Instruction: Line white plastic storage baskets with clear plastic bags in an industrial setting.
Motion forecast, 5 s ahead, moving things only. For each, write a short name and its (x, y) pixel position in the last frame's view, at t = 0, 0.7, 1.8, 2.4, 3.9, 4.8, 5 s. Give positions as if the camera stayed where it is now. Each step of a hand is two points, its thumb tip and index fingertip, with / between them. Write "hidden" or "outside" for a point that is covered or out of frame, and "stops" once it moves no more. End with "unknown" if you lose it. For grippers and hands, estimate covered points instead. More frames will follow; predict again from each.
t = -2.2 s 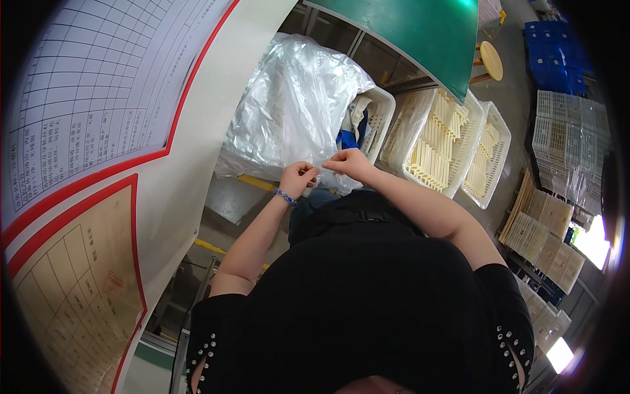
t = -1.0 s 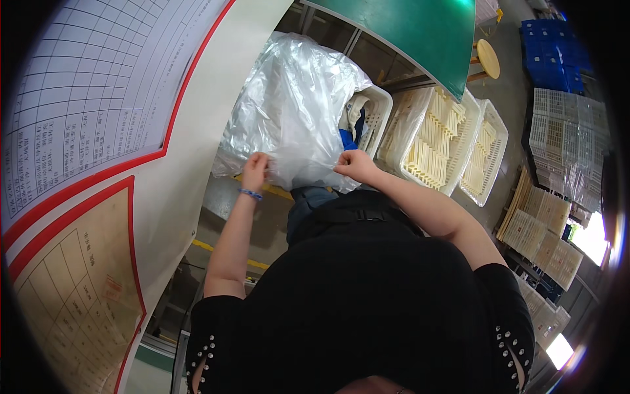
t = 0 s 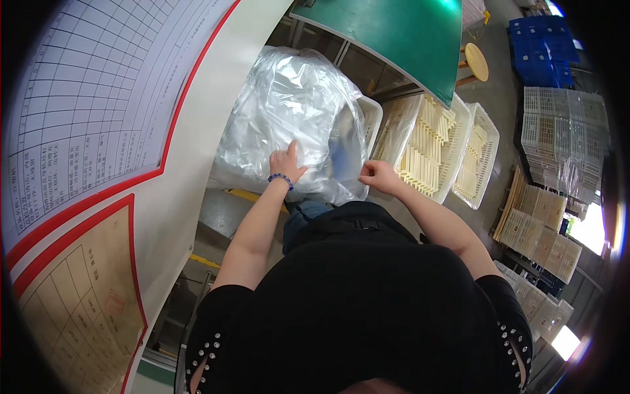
clear plastic bag: (325, 138) (318, 134) (358, 146) (373, 142) (457, 185) (437, 186) (426, 185)
left hand: (300, 161)/(296, 150) (340, 208)/(350, 204) (318, 135)/(314, 110) (309, 152)/(316, 138) (302, 157)/(313, 140) (383, 210)/(381, 212) (371, 188)/(374, 192)
right hand: (362, 180)/(367, 178) (330, 171)/(350, 149) (395, 216)/(391, 220) (409, 196)/(406, 207) (575, 269)/(582, 275) (378, 235)/(385, 238) (424, 222)/(427, 232)

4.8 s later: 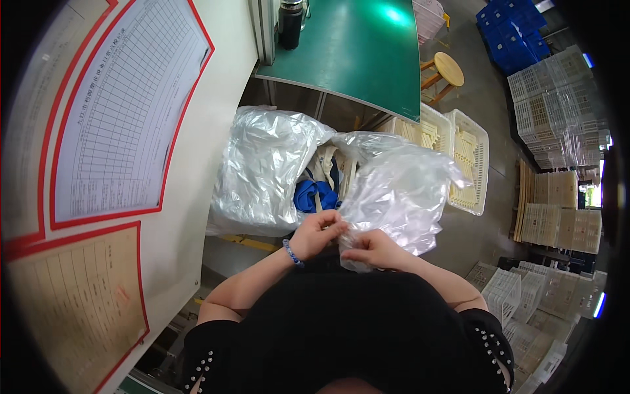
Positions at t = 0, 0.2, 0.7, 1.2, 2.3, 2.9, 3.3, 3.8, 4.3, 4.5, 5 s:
clear plastic bag: (396, 197) (387, 199) (405, 215) (372, 211) (378, 214) (460, 232) (493, 231) (517, 249) (529, 246) (536, 239) (545, 240)
clear plastic bag: hidden hidden hidden hidden (403, 327) (447, 347) (455, 334) (465, 327) (522, 311) (524, 305) (516, 302)
left hand: (346, 230)/(346, 232) (332, 212)/(337, 215) (291, 214)/(301, 212) (301, 240)/(295, 237) (394, 94)/(392, 95) (479, 218)/(480, 217) (504, 228)/(502, 227) (517, 253)/(517, 253) (528, 250)/(527, 250) (536, 239)/(536, 239) (544, 243)/(544, 243)
right hand: (345, 253)/(357, 256) (394, 235)/(400, 244) (508, 253)/(506, 252) (408, 269)/(407, 268) (402, 378)/(399, 376) (464, 347)/(462, 346) (455, 343)/(454, 342) (462, 341)/(459, 341) (527, 308)/(526, 309) (520, 298)/(518, 299) (506, 285)/(503, 287)

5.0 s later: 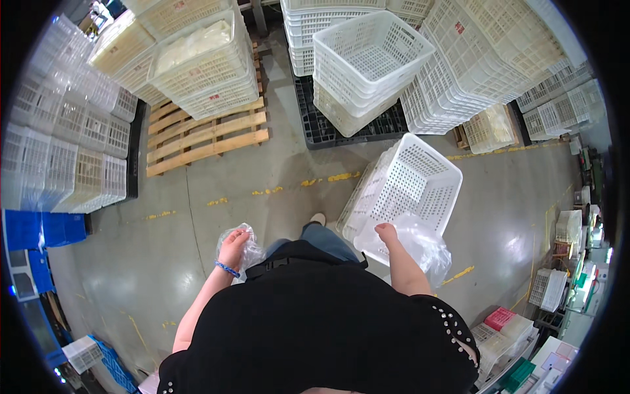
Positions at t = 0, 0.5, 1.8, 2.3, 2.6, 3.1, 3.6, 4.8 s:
clear plastic bag: (243, 251) (251, 164) (295, 96) (278, 103) (263, 89) (248, 55) (258, 44) outside
white perforated plastic basket: (371, 56) (371, 56) (373, 48) (366, 50) (342, 46) (329, 19) stops
left hand: (247, 235)/(248, 232) (260, 155)/(264, 153) (283, 108)/(283, 108) (236, 107)/(238, 107) (213, 88)/(215, 86) (222, 49)/(227, 48) (171, 32)/(174, 29) outside
right hand: (375, 229)/(378, 227) (369, 183)/(368, 186) (354, 90)/(354, 81) (344, 91)/(341, 86) (303, 96)/(306, 89) (250, 73)/(236, 70) (337, 59)/(333, 58) (320, 53)/(308, 52)

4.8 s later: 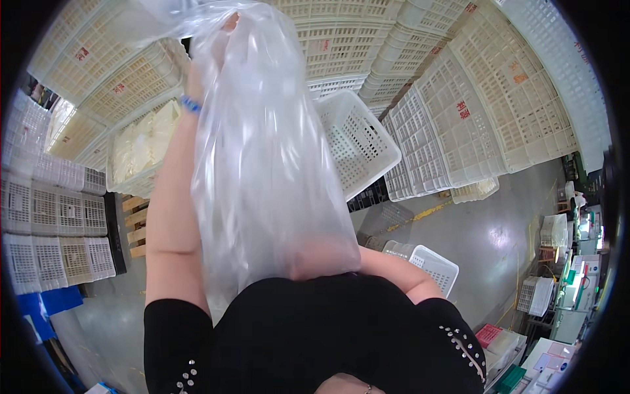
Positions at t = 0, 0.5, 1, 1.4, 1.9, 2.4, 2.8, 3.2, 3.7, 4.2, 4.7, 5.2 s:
clear plastic bag: (266, 158) (333, 203) (323, 204) (326, 201) (322, 203) (329, 204) (317, 212) (305, 211) (292, 200) (287, 204) (282, 208) (273, 209)
white perforated plastic basket: (349, 143) (349, 143) (312, 153) (315, 156) (325, 160) stops
left hand: (250, 57)/(249, 44) (271, 199)/(269, 199) (285, 233)/(279, 229) (279, 229)/(275, 224) (261, 210)/(258, 203) (274, 227)/(272, 225) (276, 204)/(281, 203) (265, 199)/(270, 198) (178, 169)/(185, 162) (173, 189)/(188, 175) (208, 214)/(223, 199) (232, 234)/(235, 233)
right hand: (293, 267)/(279, 258) (358, 222)/(349, 223) (355, 194)/(357, 191) (357, 200)/(359, 191) (351, 217)/(352, 213) (351, 213)/(345, 211) (360, 205)/(351, 202) (349, 228)/(347, 228) (422, 205)/(419, 206) (401, 219)/(399, 222) (396, 219)/(394, 221) (394, 222)/(401, 217)

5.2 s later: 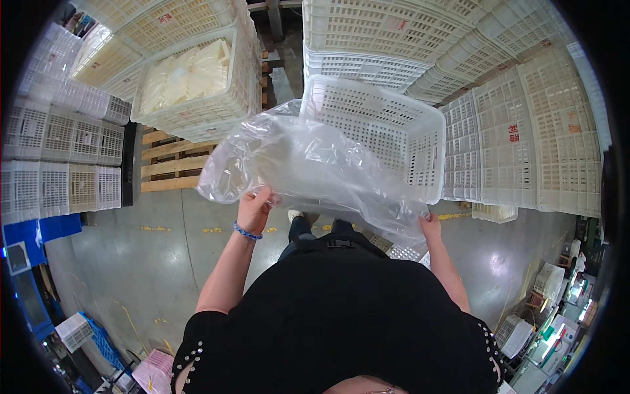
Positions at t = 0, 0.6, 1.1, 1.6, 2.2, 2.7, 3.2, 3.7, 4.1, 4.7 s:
clear plastic bag: (310, 172) (303, 168) (306, 168) (312, 173) (333, 186) (335, 179) (329, 193) (342, 196) (377, 185) (391, 193)
left hand: (266, 190)/(269, 189) (335, 216)/(322, 217) (337, 215)/(320, 220) (308, 191)/(317, 184) (260, 189)/(265, 180) (235, 195)/(239, 206) (216, 198)/(238, 188) (229, 204)/(242, 201) (237, 199)/(249, 202) (244, 175)/(238, 168)
right hand: (420, 218)/(427, 215) (337, 226)/(340, 215) (333, 217)/(335, 211) (376, 174)/(375, 174) (412, 184)/(410, 177) (444, 169)/(442, 166) (431, 191)/(431, 185) (458, 184)/(460, 177) (484, 160)/(479, 163) (469, 152)/(473, 143)

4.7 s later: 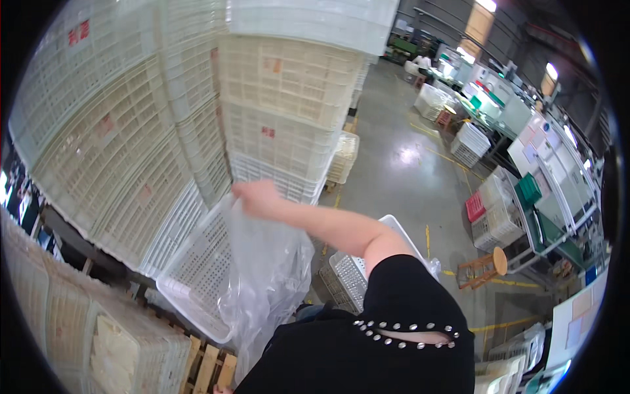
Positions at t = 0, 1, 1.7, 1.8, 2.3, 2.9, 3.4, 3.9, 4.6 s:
clear plastic bag: (266, 276) (227, 264) (239, 282) (238, 282) (232, 281) (220, 266) (238, 279) (230, 270) (242, 279)
left hand: (213, 374)/(208, 376) (153, 285)/(150, 282) (206, 348)/(204, 344) (193, 340)/(191, 336) (166, 335)/(160, 324) (145, 301)/(150, 304) (186, 318)/(190, 323) (212, 360)/(216, 358) (243, 352)/(242, 352)
right hand: (245, 203)/(240, 197) (254, 189)/(250, 189) (293, 218)/(286, 219) (287, 212)/(278, 213) (283, 188)/(276, 184) (256, 180)/(253, 179) (287, 217)/(288, 218) (308, 209)/(303, 213) (315, 240)/(312, 242)

